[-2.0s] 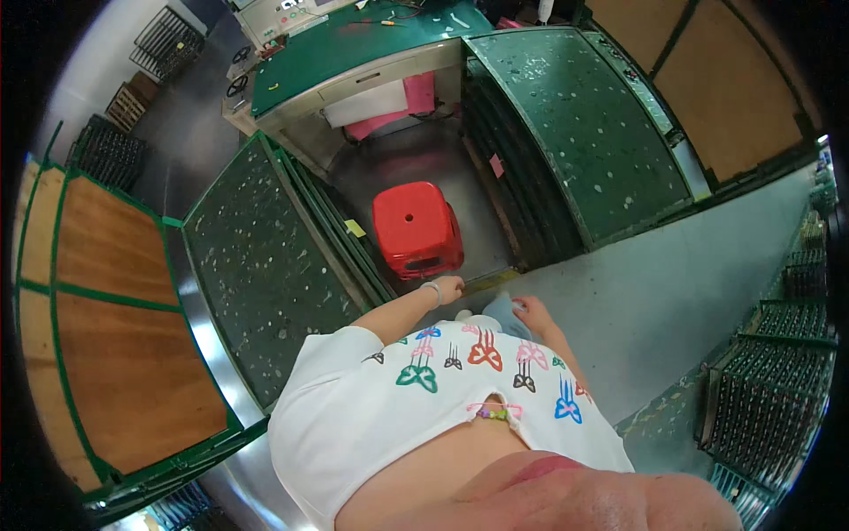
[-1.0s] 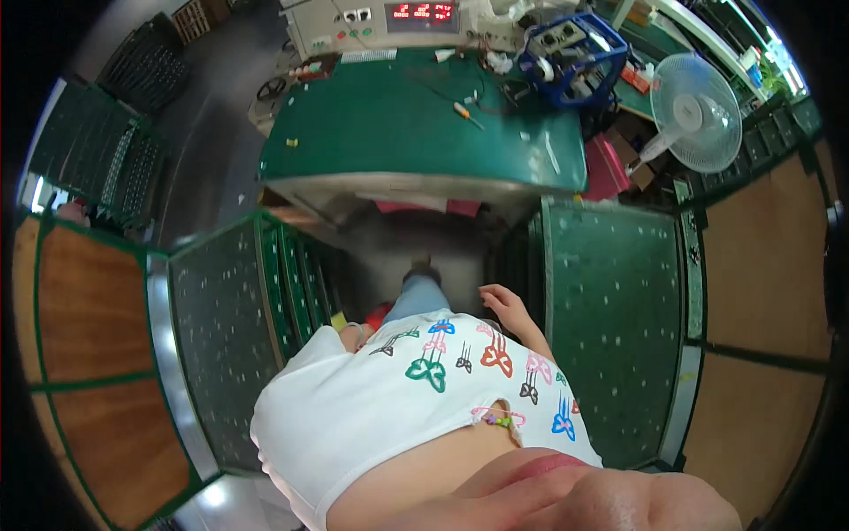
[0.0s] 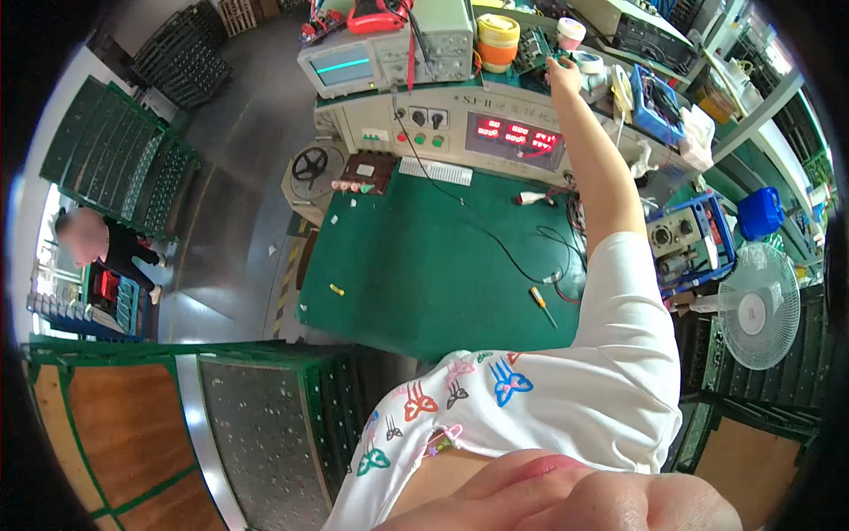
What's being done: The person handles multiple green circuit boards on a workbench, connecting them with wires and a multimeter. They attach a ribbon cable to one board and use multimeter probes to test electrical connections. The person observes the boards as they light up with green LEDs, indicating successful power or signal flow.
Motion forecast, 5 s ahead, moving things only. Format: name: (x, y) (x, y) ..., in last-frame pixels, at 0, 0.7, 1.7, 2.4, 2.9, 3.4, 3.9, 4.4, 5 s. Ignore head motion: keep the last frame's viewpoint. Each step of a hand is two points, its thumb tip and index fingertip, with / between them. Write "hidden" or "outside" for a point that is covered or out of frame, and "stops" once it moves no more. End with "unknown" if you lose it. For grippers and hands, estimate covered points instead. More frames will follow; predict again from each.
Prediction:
green display circuit board: (533, 48) (538, 41) (473, 253) (483, 308) (463, 302) (365, 264) (380, 247) (380, 254) (380, 254)
green display circuit board: hidden hidden (522, 219) (520, 257) (508, 254) (501, 272) (508, 287) (480, 300) (455, 327)
left hand: (381, 421)/(382, 423) (369, 398)/(369, 399) (396, 281)/(421, 239) (386, 300)/(417, 285) (391, 300)/(426, 295) (317, 282)/(336, 277) (346, 259)/(361, 254) (355, 285)/(365, 287) (336, 438)/(337, 433)
right hand: (545, 60)/(560, 60) (561, 38)/(564, 44) (554, 255)/(543, 247) (589, 270)/(538, 278) (538, 279)/(529, 270) (555, 308)/(555, 302) (567, 329)/(570, 325) (527, 327)/(525, 326) (499, 337)/(497, 331)

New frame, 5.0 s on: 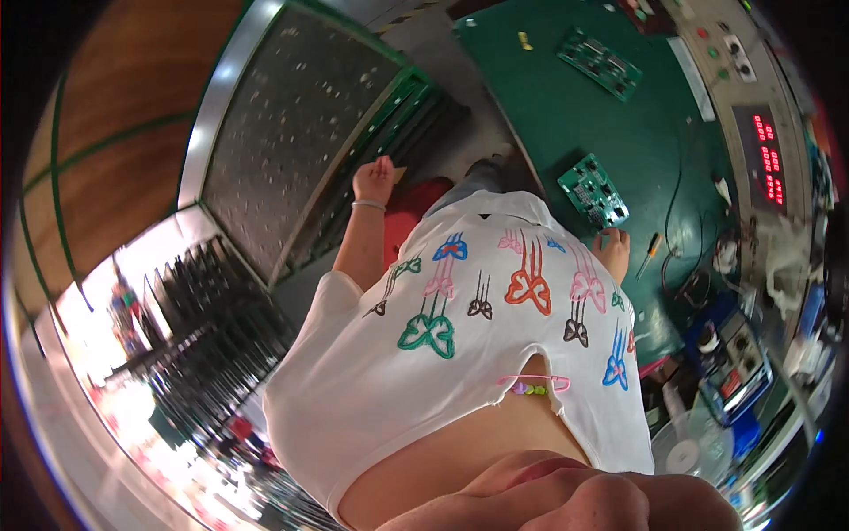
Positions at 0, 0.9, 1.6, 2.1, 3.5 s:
large circuit board with ribbon cable: hidden (269, 225) (269, 225) (269, 225) (289, 223)
green-framed wooden tray: (289, 139) (188, 162) (170, 157) (127, 214) hidden
left hand: (371, 161)/(374, 157) (163, 213)/(179, 185) (90, 143)/(91, 133) (119, 139)/(121, 129) (302, 233)/(305, 238)
right hand: (603, 235)/(608, 229) (503, 155)/(500, 150) (489, 139)/(488, 136) (486, 133)/(484, 130) (491, 120)/(478, 120)

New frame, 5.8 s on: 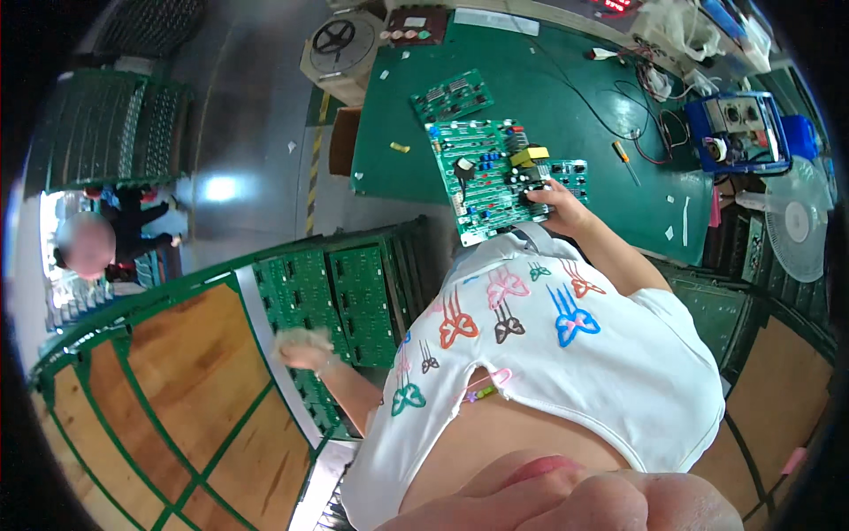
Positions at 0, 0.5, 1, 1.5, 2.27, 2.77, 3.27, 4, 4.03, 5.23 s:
large circuit board with ribbon cable: (488, 175) (589, 162) (576, 135) (546, 112) (540, 119) stops
clear plastic bag: (301, 345) (375, 38) outside (424, 5) stops
red and black power cable: hidden hidden hidden hidden hidden hidden hidden (654, 61) (658, 62) (580, 74)
left hand: (282, 338)/(288, 333) (334, 38)/(339, 32) outside/(386, 2) (470, 152)/(473, 148) (499, 154)/(483, 132) (500, 153)/(491, 131) (494, 148)/(488, 134) (500, 157)/(496, 139) stops
right hand: (531, 198)/(518, 175) (603, 196)/(598, 174) (587, 174)/(589, 158) (557, 139)/(561, 130) (562, 142)/(570, 137) (637, 155)/(643, 151) (636, 134)/(635, 130) (642, 75)/(642, 70) (652, 67)/(652, 63) (576, 91)/(576, 90)

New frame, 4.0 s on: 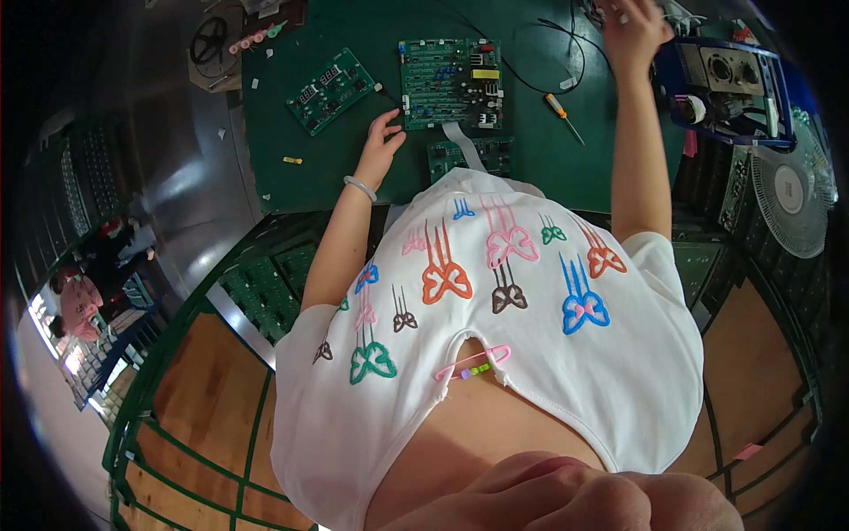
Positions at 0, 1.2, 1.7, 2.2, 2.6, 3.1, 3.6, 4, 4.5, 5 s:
red and black power cable: (600, 16) (479, 36) (478, 40) (476, 37) (476, 37) (477, 37) (500, 20) (522, 6) stops
gray test probe with cable and ground clip: hidden hidden hidden hidden hidden hidden hidden (615, 76) (624, 47) hidden
left hand: (404, 136)/(399, 113) (409, 134)/(405, 113) (409, 133)/(407, 113) (409, 135)/(407, 114) (409, 134)/(407, 113) (410, 133)/(407, 112) (406, 133)/(403, 113) (397, 131)/(395, 111) (397, 128)/(396, 111) (376, 26)/(377, 10)
right hand: (599, 4)/outside (492, 34)/(492, 33) (490, 36)/(491, 32) (494, 32)/(494, 30) (496, 38)/(493, 33) (492, 38)/(492, 31) (490, 39)/(489, 37) (607, 84)/(626, 84) (599, 49)/(607, 50) unknown

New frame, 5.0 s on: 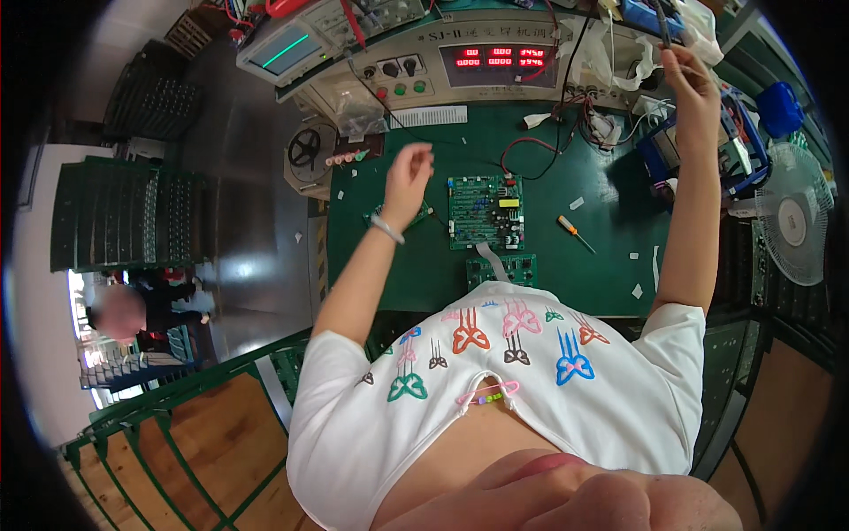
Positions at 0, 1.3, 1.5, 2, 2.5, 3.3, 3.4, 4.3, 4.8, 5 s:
gray test probe with cable and ground clip: (662, 27) (682, 117) (659, 136) (628, 149) (576, 164) (559, 188) (552, 191) (533, 206) (539, 211) (535, 220)
yellow and red wire connector: hidden (540, 123) (512, 159) (406, 208) (446, 206) (445, 204) (445, 203) (441, 199) (441, 203) (439, 210)
left hand: (428, 164)/(429, 151) (519, 131)/(513, 113) (489, 170)/(478, 146) (386, 192)/(391, 185) (427, 195)/(434, 185) (475, 223)/(437, 206) (477, 223)/(439, 206) (477, 226)/(465, 206) (473, 223)/(465, 202) (467, 225)/(459, 204)
right hand: (669, 55)/(667, 49) (692, 146)/(670, 129) (665, 152)/(645, 136) (637, 156)/(617, 134) (580, 177)/(569, 156) (572, 186)/(566, 176) (569, 186)/(554, 182) (566, 195)/(529, 197) (568, 204)/(526, 218) (583, 192)/(517, 192)

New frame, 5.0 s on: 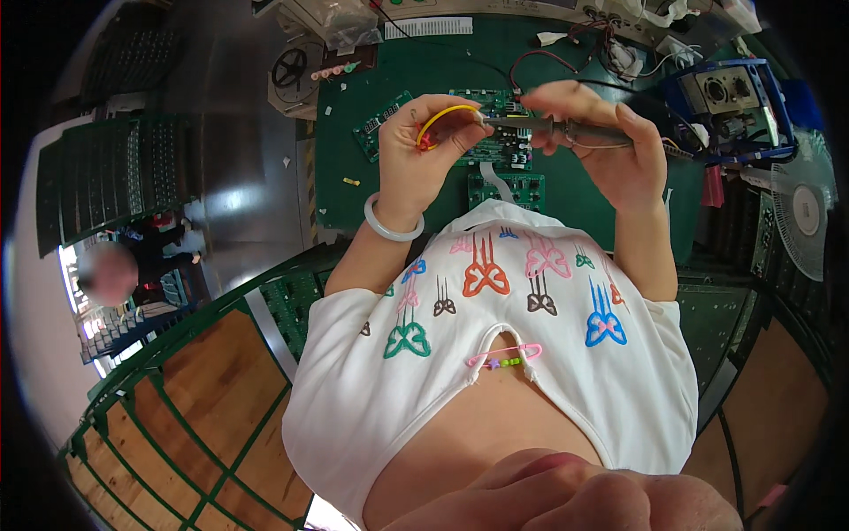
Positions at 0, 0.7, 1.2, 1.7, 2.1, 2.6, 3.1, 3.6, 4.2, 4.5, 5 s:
gray test probe with cable and ground clip: (568, 130) (575, 158) (573, 159) (576, 151) (574, 139) (584, 116) (519, 119) (537, 146) (538, 166) (533, 175) (518, 122)
yellow and red wire connector: (446, 113) (440, 140) (439, 151) (451, 136) (459, 111) (500, 117) (457, 94) (520, 128) (539, 132) (540, 140) (459, 71)
left hand: (480, 132)/(470, 106) (481, 145)/(471, 122) (480, 148)/(472, 136) (491, 153)/(482, 122) (477, 135)/(473, 101) (457, 125)/(462, 108) (427, 94)/(425, 82) (513, 130)/(512, 116) (531, 142)/(532, 134) (533, 147)/(536, 138) (423, 69)/(436, 65)
right hand: (629, 107)/(546, 96) (638, 155)/(557, 156) (648, 157)/(553, 146) (651, 130)/(559, 127) (635, 106)/(557, 117) (631, 107)/(604, 98) (682, 143)/(676, 147) (625, 127)/(622, 94) (578, 156)/(573, 127) (575, 152)/(567, 126) (604, 100)/(592, 99)

